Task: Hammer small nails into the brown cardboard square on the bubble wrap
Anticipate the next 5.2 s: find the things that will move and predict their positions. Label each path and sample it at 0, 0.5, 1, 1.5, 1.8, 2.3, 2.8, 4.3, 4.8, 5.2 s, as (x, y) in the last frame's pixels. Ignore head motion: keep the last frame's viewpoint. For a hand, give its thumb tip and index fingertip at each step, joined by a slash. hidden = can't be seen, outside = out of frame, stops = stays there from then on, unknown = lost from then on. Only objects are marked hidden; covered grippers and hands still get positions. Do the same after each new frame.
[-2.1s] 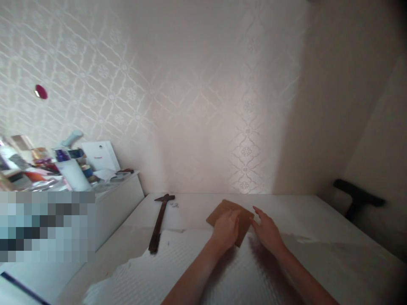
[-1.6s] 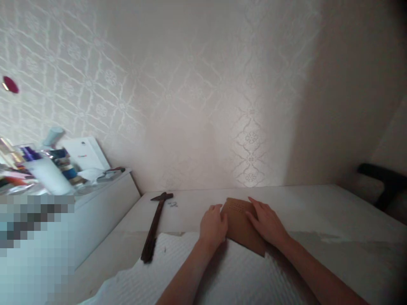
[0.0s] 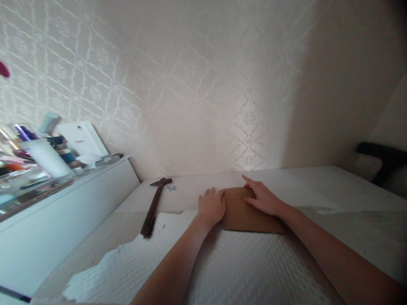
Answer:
left hand: (223, 197)/(223, 191) (224, 197)/(224, 191) (225, 197)/(225, 190) (225, 198)/(225, 191) (225, 198)/(225, 190) (225, 198)/(225, 191) (225, 198)/(225, 191) (227, 198)/(224, 191) (224, 195)/(222, 191) (173, 180)/(175, 180)
right hand: (247, 198)/(243, 177) (247, 199)/(242, 177) (247, 199)/(241, 177) (246, 199)/(242, 178) (246, 198)/(242, 178) (248, 195)/(241, 181) (248, 192)/(245, 186) (248, 197)/(240, 191) stops

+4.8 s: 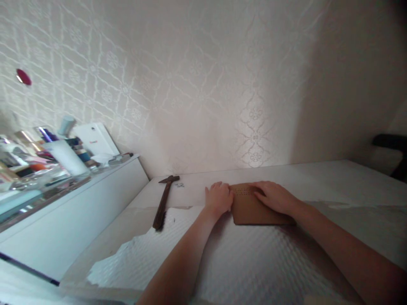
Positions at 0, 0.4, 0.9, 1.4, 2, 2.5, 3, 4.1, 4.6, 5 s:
dark-handled hammer: (163, 201) (163, 201) (163, 201) (163, 201) (163, 201) (163, 201) (163, 201) (163, 196) (191, 180) (290, 164)
left hand: (231, 191)/(229, 187) (180, 177)/(183, 177) (175, 184)/(177, 185) (176, 183)/(176, 184) (180, 179)/(180, 181) (224, 190)/(223, 192) (223, 192)/(223, 191) (161, 198)/(156, 200) (184, 184)/(178, 191) (255, 179)/(254, 191)
right hand: (256, 193)/(249, 187) (256, 191)/(250, 186) (256, 192)/(249, 188) (256, 192)/(249, 187) (256, 192)/(248, 188) (255, 191)/(247, 189) (254, 192)/(246, 188) (253, 191)/(246, 187) (252, 185)/(246, 179) (256, 165)/(251, 167)

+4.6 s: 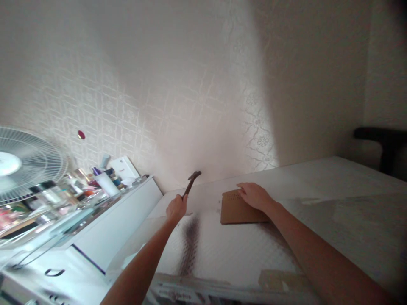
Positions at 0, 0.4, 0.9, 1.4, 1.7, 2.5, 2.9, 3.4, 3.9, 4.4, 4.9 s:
dark-handled hammer: (187, 191) (244, 173) (262, 179) (265, 188) (271, 191) (276, 194) (276, 194) (273, 193) (276, 195) stops
small metal nail: (219, 202) (219, 202) (219, 202) (219, 202) (219, 202) (220, 201) (220, 201) (220, 201) (222, 194) (226, 196) (226, 196)
left hand: (186, 196)/(183, 202) (237, 185)/(240, 196) (241, 185)/(248, 192) (216, 194)/(218, 192) (215, 198)/(218, 195) (220, 203)/(221, 201) (219, 203)/(221, 202) (219, 201)/(221, 201) (223, 195)/(225, 196) (226, 197)/(228, 198) (227, 198)/(228, 199)
right hand: (240, 191)/(237, 186) (239, 173)/(238, 176) (257, 177)/(258, 175) (264, 189)/(267, 187) (271, 191)/(273, 188) (270, 192)/(275, 190) (271, 192)/(277, 188) (262, 184)/(264, 180) (241, 203)/(236, 196) stops

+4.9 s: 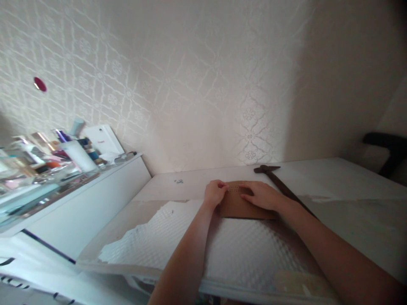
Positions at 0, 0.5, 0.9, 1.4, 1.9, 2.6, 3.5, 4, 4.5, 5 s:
brown cardboard square: (245, 201) (245, 201) (245, 201) (245, 201) (242, 190) hidden (243, 190) hidden hidden hidden
dark-handled hammer: (284, 189) (283, 190) (284, 189) (275, 175) (254, 180) stops
left hand: (226, 187)/(227, 188) (228, 188)/(227, 188) (225, 184)/(226, 185) (233, 208)/(223, 187) (233, 192)/(221, 184) unknown
right hand: (243, 196)/(236, 187) (270, 183)/(270, 177) (277, 188)/(278, 179) (275, 178)/(273, 170) (256, 182)/(247, 173) stops

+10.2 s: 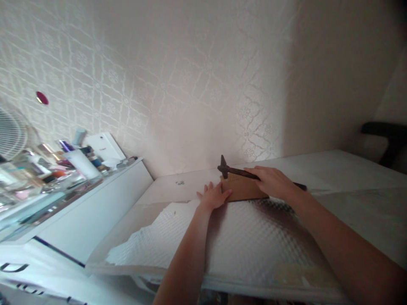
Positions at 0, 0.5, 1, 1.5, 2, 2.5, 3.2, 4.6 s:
dark-handled hammer: (253, 176) (253, 176) (253, 176) (253, 176) (253, 177) (253, 176) (253, 176) (281, 176)
right hand: (257, 179)/(243, 170) (257, 179)/(243, 170) (257, 179)/(243, 170) (257, 179)/(243, 169) (257, 179)/(243, 169) (257, 179)/(243, 169) (256, 179)/(243, 168) (276, 175)/(276, 165)

